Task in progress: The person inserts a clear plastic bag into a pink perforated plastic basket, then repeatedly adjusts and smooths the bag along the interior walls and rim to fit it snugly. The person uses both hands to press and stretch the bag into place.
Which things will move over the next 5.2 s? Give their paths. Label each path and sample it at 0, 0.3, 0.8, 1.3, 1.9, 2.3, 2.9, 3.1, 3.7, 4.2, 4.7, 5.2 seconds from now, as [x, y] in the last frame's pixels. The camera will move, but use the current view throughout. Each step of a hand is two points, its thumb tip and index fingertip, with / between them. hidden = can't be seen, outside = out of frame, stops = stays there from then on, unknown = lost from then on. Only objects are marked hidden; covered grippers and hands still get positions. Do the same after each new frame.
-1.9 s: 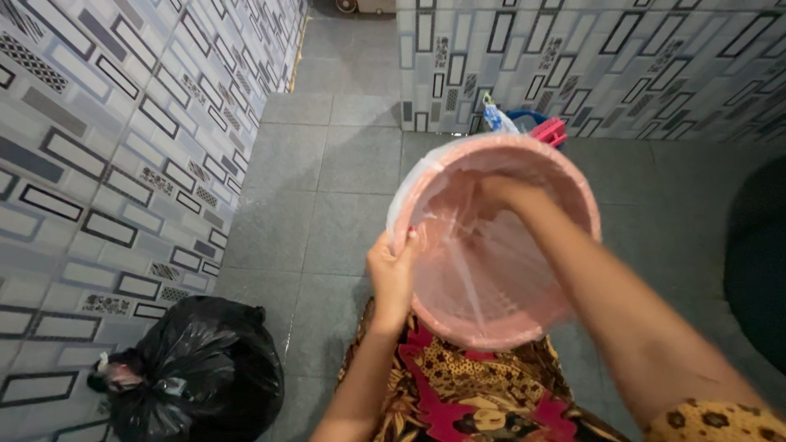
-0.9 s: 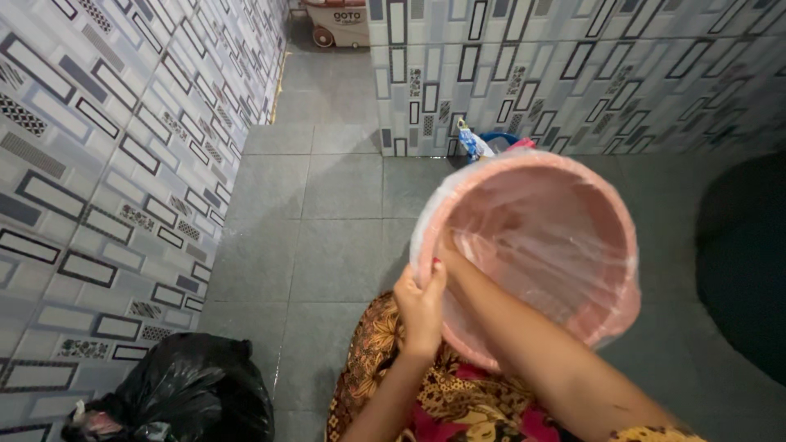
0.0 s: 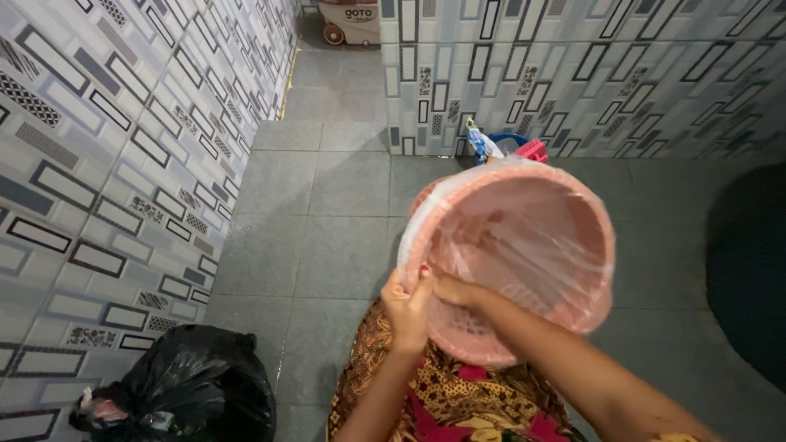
pink perforated plastic basket: [505, 260] [495, 255] [500, 258] [498, 246] [502, 260] [515, 254] [491, 260] [490, 251] [487, 252] [505, 264] [492, 245] [476, 235]
clear plastic bag: [511, 258] [505, 251] [516, 250] [510, 249] [511, 254] [529, 255] [506, 256] [499, 253] [493, 253] [512, 263] [497, 244] [486, 232]
left hand: [428, 271]/[429, 267] [423, 261]/[423, 252] [435, 257]/[436, 247] [430, 251]/[430, 240] [429, 253]/[426, 240] [441, 256]/[437, 240] [426, 263]/[423, 252] [421, 260]/[419, 249] [413, 262]/[413, 253] [427, 272]/[429, 271] [419, 259]/[419, 255] [404, 237]/[405, 243]
right hand: [420, 279]/[411, 277] [452, 259]/[445, 251] [470, 268]/[461, 236] [441, 284]/[442, 279] [459, 280]/[453, 265] [465, 255]/[464, 240] [420, 262]/[418, 264] [423, 259]/[423, 263] [407, 264]/[407, 265] [404, 254]/[401, 257] [399, 276]/[394, 284] [429, 231]/[423, 218]

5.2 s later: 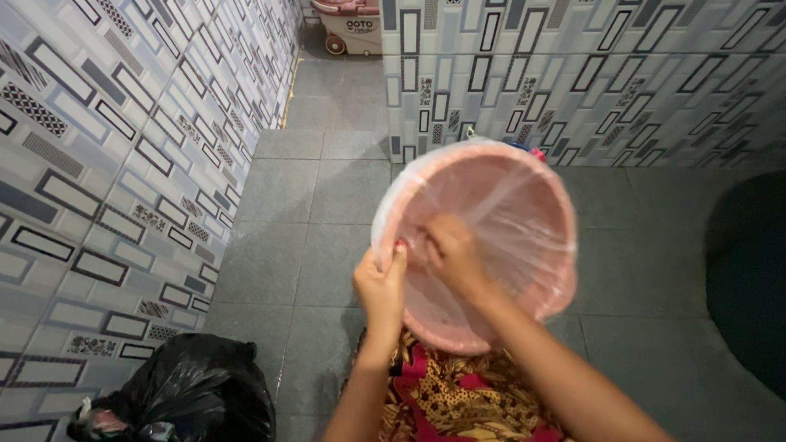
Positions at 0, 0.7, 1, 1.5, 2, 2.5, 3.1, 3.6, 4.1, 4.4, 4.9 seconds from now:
pink perforated plastic basket: [475, 246] [451, 223] [463, 233] [489, 223] [492, 244] [489, 243] [482, 236] [483, 237] [489, 243] [459, 223] [452, 210]
clear plastic bag: [485, 243] [453, 228] [464, 237] [499, 229] [503, 249] [503, 247] [497, 239] [490, 239] [496, 236] [454, 227] [452, 213]
left hand: [403, 248]/[405, 254] [381, 228]/[344, 190] [398, 273]/[379, 227] [417, 273]/[403, 213] [414, 287]/[399, 222] [417, 288]/[406, 217] [415, 278]/[404, 208] [405, 276]/[394, 215] [409, 282]/[394, 218] [389, 271]/[368, 231] [400, 242]/[369, 207]
right hand: [428, 242]/[423, 229] [529, 177]/[539, 170] [534, 189]/[556, 179] [412, 276]/[407, 252] [406, 263]/[400, 243] [431, 272]/[432, 253] [441, 287]/[434, 266] [451, 295]/[439, 279] [463, 257]/[458, 237] [482, 224]/[471, 208] [512, 239]/[532, 195]

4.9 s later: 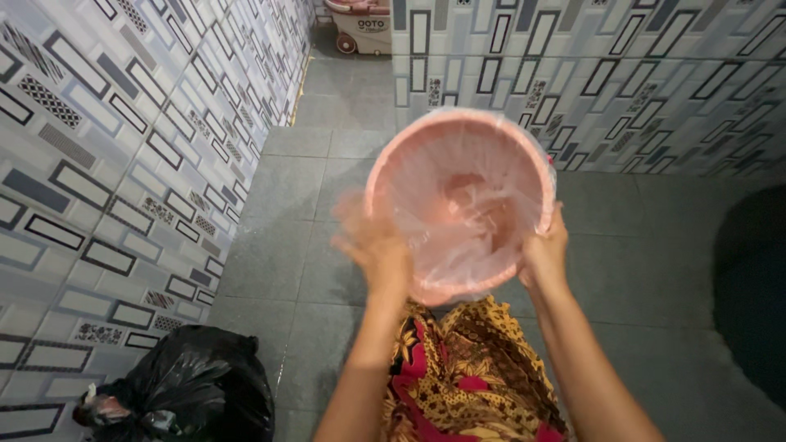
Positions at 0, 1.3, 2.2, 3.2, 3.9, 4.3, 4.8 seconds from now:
pink perforated plastic basket: [461, 205] [457, 218] [498, 245] [506, 238] [503, 236] [460, 233] [466, 224]
clear plastic bag: [461, 209] [459, 222] [499, 246] [508, 239] [508, 238] [458, 234] [466, 227]
left hand: [407, 236]/[378, 199] [438, 219]/[442, 186] [420, 250]/[404, 213] [432, 247]/[415, 207] [426, 250]/[409, 204] [387, 236]/[372, 198] [408, 200]/[353, 146]
right hand: [519, 236]/[542, 193] [516, 258]/[528, 218] [402, 263]/[395, 254] [428, 236]/[416, 241] [437, 281]/[437, 276] [469, 244]/[467, 236] [539, 215]/[546, 209]

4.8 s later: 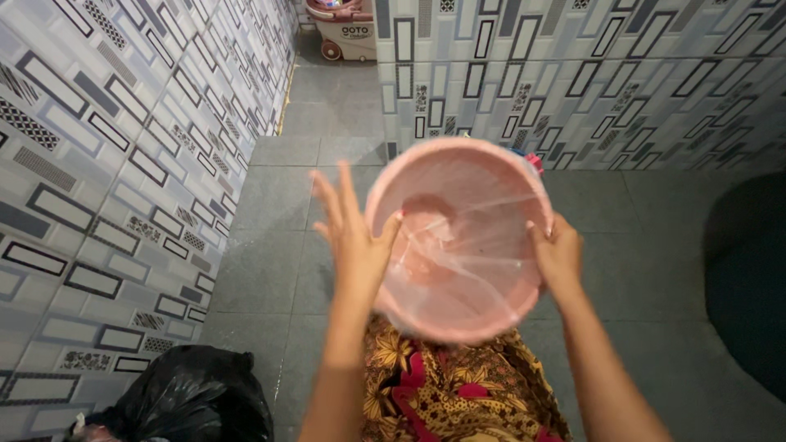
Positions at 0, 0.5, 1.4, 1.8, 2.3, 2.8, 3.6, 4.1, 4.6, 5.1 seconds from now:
pink perforated plastic basket: [458, 239] [449, 206] [493, 256] [480, 238] [485, 245] [496, 258] [521, 277] [514, 259] [522, 263] [522, 249]
clear plastic bag: [458, 242] [450, 209] [498, 253] [482, 236] [490, 240] [490, 261] [509, 280] [516, 259] [525, 261] [522, 249]
left hand: [399, 219]/[341, 168] [413, 274]/[391, 243] [423, 319]/[406, 280] [418, 307]/[402, 266] [417, 308]/[402, 270] [421, 321]/[405, 286] [441, 333]/[427, 290] [444, 319]/[423, 280] [448, 324]/[427, 283] [452, 315]/[431, 274]
right hand: [530, 226]/[536, 219] [509, 247]/[528, 232] [409, 271]/[409, 255] [447, 283]/[444, 264] [451, 281]/[457, 266] [473, 248]/[476, 216] [480, 178]/[468, 181] [442, 212]/[429, 213] [452, 208]/[438, 212] [437, 266]/[418, 261]

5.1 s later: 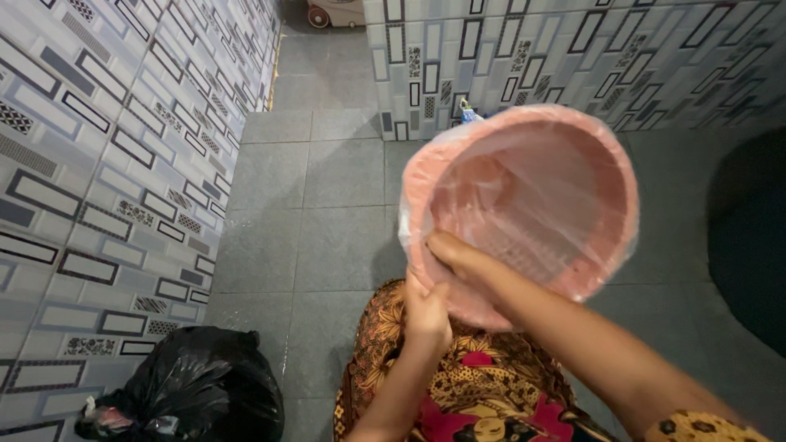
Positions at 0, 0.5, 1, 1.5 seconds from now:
pink perforated plastic basket: [519, 216] [496, 206] [512, 211] [427, 169]
clear plastic bag: [519, 216] [497, 207] [515, 210] [429, 174]
left hand: [449, 286]/[427, 246] [431, 278]/[405, 240] [438, 286]/[415, 248] [402, 253]/[370, 226]
right hand: [433, 237]/[413, 233] [447, 267]/[431, 243] [440, 239]/[435, 224] [486, 202]/[488, 177]

